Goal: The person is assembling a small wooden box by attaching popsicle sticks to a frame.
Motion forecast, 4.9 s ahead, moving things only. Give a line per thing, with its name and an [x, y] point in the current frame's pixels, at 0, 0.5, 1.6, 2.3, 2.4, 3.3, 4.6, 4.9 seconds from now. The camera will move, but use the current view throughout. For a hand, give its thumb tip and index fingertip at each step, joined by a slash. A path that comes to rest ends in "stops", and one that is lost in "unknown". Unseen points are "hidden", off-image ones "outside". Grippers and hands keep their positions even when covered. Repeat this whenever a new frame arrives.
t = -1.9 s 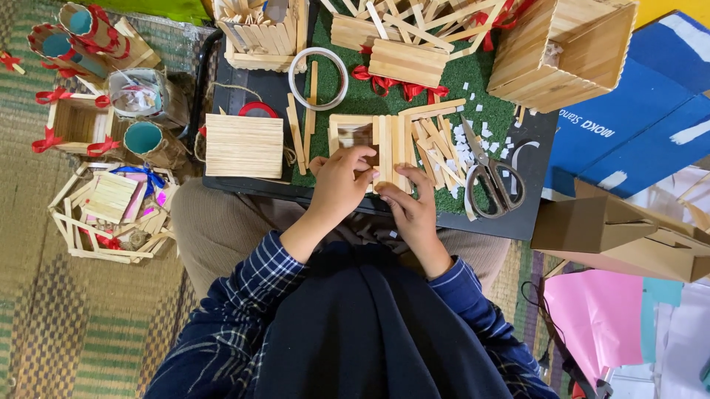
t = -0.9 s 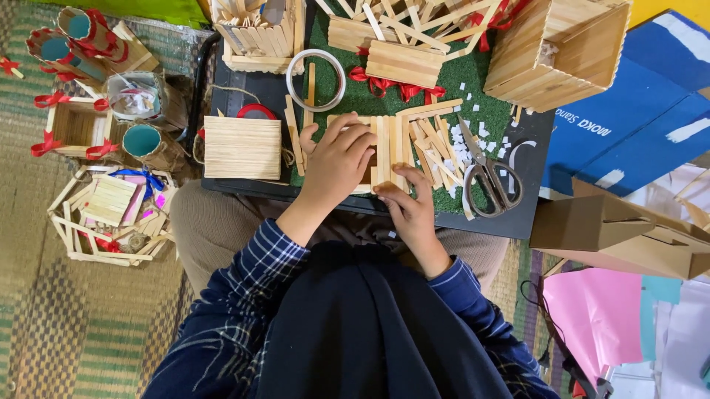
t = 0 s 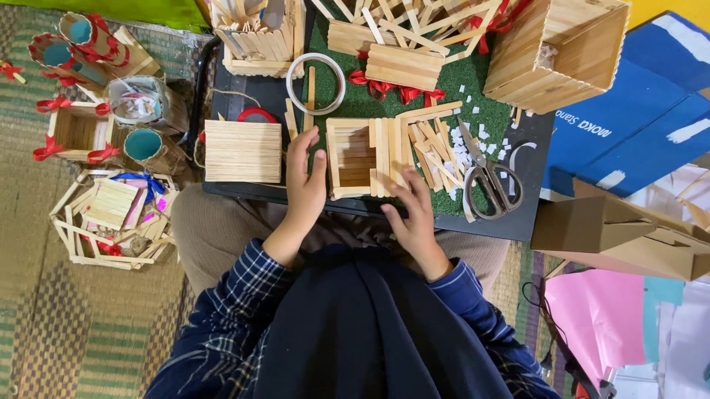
left hand: [321, 149]/[318, 126] [327, 181]/[317, 145] [330, 178]/[319, 144] [332, 194]/[319, 153] [333, 194]/[320, 152] [332, 205]/[321, 156] [350, 157]/[343, 125] [344, 159]/[341, 134]
right hand: [384, 200]/[388, 183] [431, 157]/[435, 151] [437, 160]/[455, 143] [433, 164]/[434, 157] [433, 165]/[445, 152] [437, 163]/[444, 166] [414, 160]/[416, 151] [408, 165]/[406, 151]

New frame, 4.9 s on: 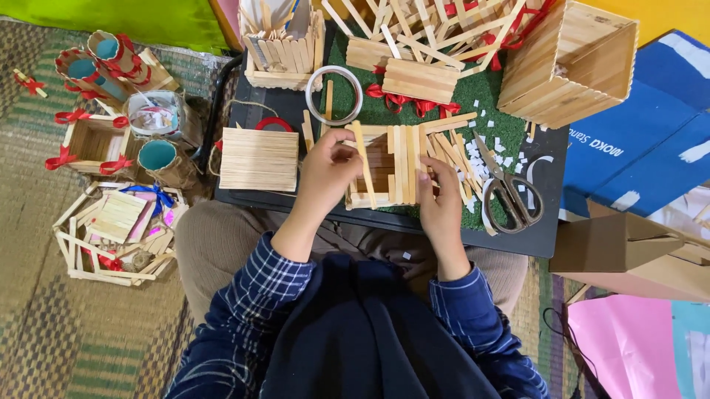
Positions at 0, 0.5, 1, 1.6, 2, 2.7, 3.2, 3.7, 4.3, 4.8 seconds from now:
single popsicle stick: [364, 164] [383, 163] [386, 159] [404, 159] [395, 179] [474, 139] [485, 145] stops
small bunch of popsicle sticks: hidden hidden hidden hidden hidden hidden hidden [493, 137] [539, 135] [516, 143]
left hand: [360, 164]/[358, 140] [377, 159]/[378, 141] [378, 160]/[380, 142] [396, 180]/[393, 171] [389, 185]/[382, 184] [329, 141]/[337, 145] [332, 142]/[335, 146] [333, 142]/[333, 139] stops
right hand: [425, 173]/[423, 159] [424, 176]/[421, 161] [425, 176]/[420, 161] [400, 211]/[401, 200] [414, 212]/[409, 204] [489, 162]/[498, 150] [453, 152]/[451, 142] [498, 130]/[508, 113] [568, 130]/[588, 117] [541, 137]/[560, 123]

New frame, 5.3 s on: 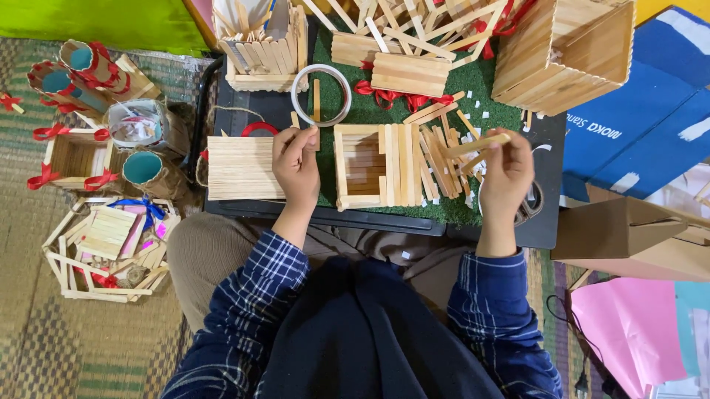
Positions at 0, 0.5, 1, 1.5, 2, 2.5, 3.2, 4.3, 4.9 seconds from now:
small bunch of popsicle sticks: [477, 145] [516, 135] [523, 132] [531, 125] [538, 112] [551, 119] [559, 135] [445, 143] [375, 158]
tan popsicle stick: hidden [502, 147] [507, 145] [516, 142] [515, 126] [518, 128] [538, 146] hidden [393, 183]
left hand: [312, 134]/[317, 126] [322, 135]/[316, 122] [317, 138]/[318, 128] [348, 126]/[358, 110] [477, 112]/[481, 113] [476, 110]/[472, 118] [463, 108]/[473, 114] [440, 159]/[454, 116] [395, 184]/[393, 172]
right hand: [497, 141]/[499, 129] [551, 144]/[558, 139] [558, 141]/[567, 135] [563, 136]/[574, 129] [567, 126]/[584, 119] [583, 134]/[596, 128] [596, 152]/[610, 145] [457, 140]/[464, 128] [413, 144]/[418, 125]

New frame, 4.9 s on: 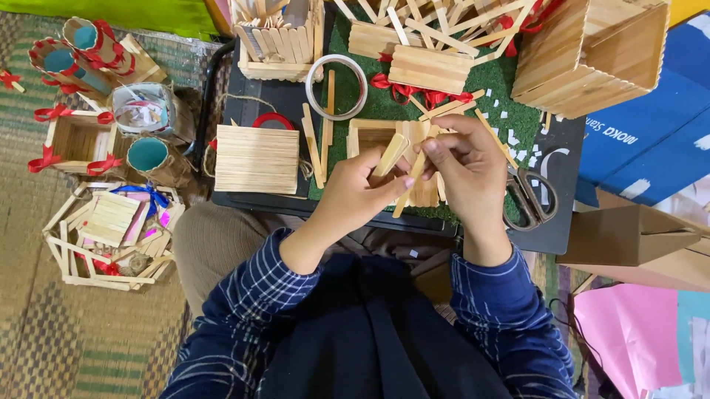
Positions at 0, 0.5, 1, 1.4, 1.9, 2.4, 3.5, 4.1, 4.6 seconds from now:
small bunch of popsicle sticks: [390, 155] [380, 148] [380, 149] [379, 153] [380, 155] [382, 154] [364, 143] [374, 172] [360, 169]
tan popsicle stick: [409, 183] [389, 171] [389, 169] [389, 169] [389, 169] [390, 168] [393, 163] stops
left hand: [410, 184]/[408, 170] [389, 163]/[388, 141] [388, 164]/[381, 138] [388, 164]/[383, 143] [388, 166]/[381, 145] [390, 168]/[385, 144] [377, 153]/[366, 127] [378, 167]/[377, 148] [364, 164]/[368, 148]
right hand: [431, 142]/[438, 122] [449, 138]/[447, 126] [441, 150]/[436, 135] [443, 152]/[435, 136] [442, 153]/[434, 136] [442, 153]/[433, 135] [443, 155]/[435, 137] [466, 164]/[463, 149] [417, 156]/[419, 141]

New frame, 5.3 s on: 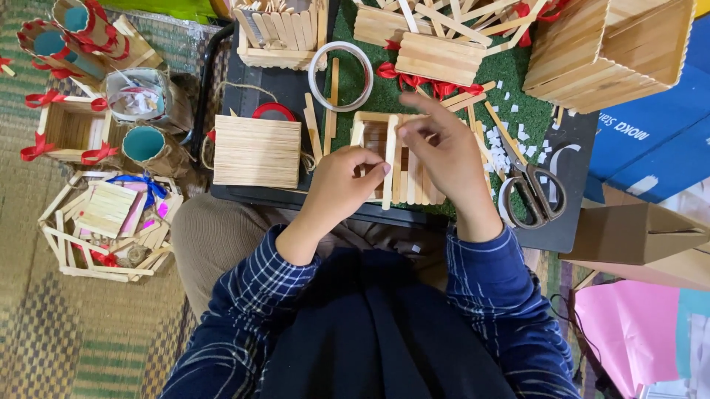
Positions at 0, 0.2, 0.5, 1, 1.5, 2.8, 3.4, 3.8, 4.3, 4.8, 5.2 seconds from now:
small bunch of popsicle sticks: [357, 150] [357, 143] [357, 135] [361, 134] [362, 135] [364, 135] [364, 134] [365, 135] [365, 136] [366, 135] [359, 128]
left hand: [385, 167]/[387, 166] [380, 160]/[380, 163] [381, 156]/[381, 161] [380, 159]/[381, 162] [381, 160]/[380, 162] [381, 161]/[381, 167] [384, 161]/[381, 166] [384, 161]/[381, 166] [383, 161]/[382, 166] [384, 162]/[379, 165] [369, 148]/[376, 137]
right hand: [402, 133]/[401, 99] [439, 126]/[445, 100] [434, 153]/[434, 130] [424, 155]/[422, 135] [422, 156]/[420, 137] [421, 155]/[421, 137] [382, 209]/[389, 200] [383, 202]/[391, 201] [387, 202]/[390, 202] [388, 202]/[391, 201] [386, 211]/[401, 195]

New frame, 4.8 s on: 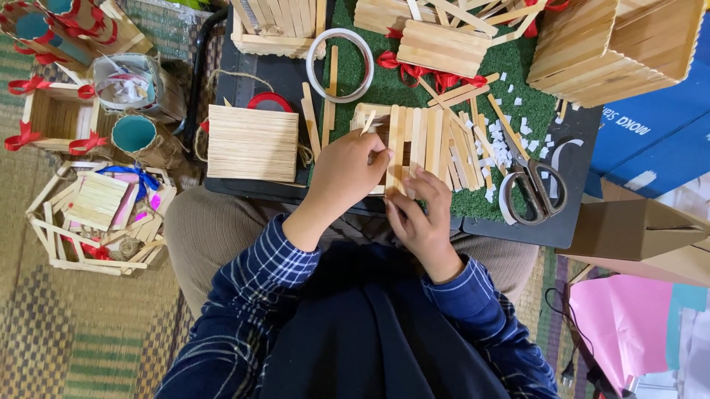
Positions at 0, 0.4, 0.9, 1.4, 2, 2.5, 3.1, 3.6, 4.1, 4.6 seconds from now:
small bunch of popsicle sticks: [367, 124] [361, 118] [376, 161] [383, 166] [355, 155] [363, 138] [364, 141] [358, 150] [358, 177] [342, 153]
left hand: [386, 153]/[380, 156] [371, 139]/[378, 127] [389, 171]/[347, 102] [392, 167]/[395, 132] [385, 159]/[385, 155] [381, 149]/[378, 118] [389, 147]/[385, 116] [387, 146]/[381, 121] [399, 170]/[395, 160] [368, 160]/[370, 154]
right hand: [388, 195]/[392, 194] [387, 205]/[403, 188] [388, 203]/[404, 184] [403, 189]/[408, 194] [396, 189]/[403, 184] [469, 116]/[465, 114] [435, 131]/[433, 128] [443, 152]/[440, 145] [396, 203]/[403, 190] [460, 153]/[456, 148]

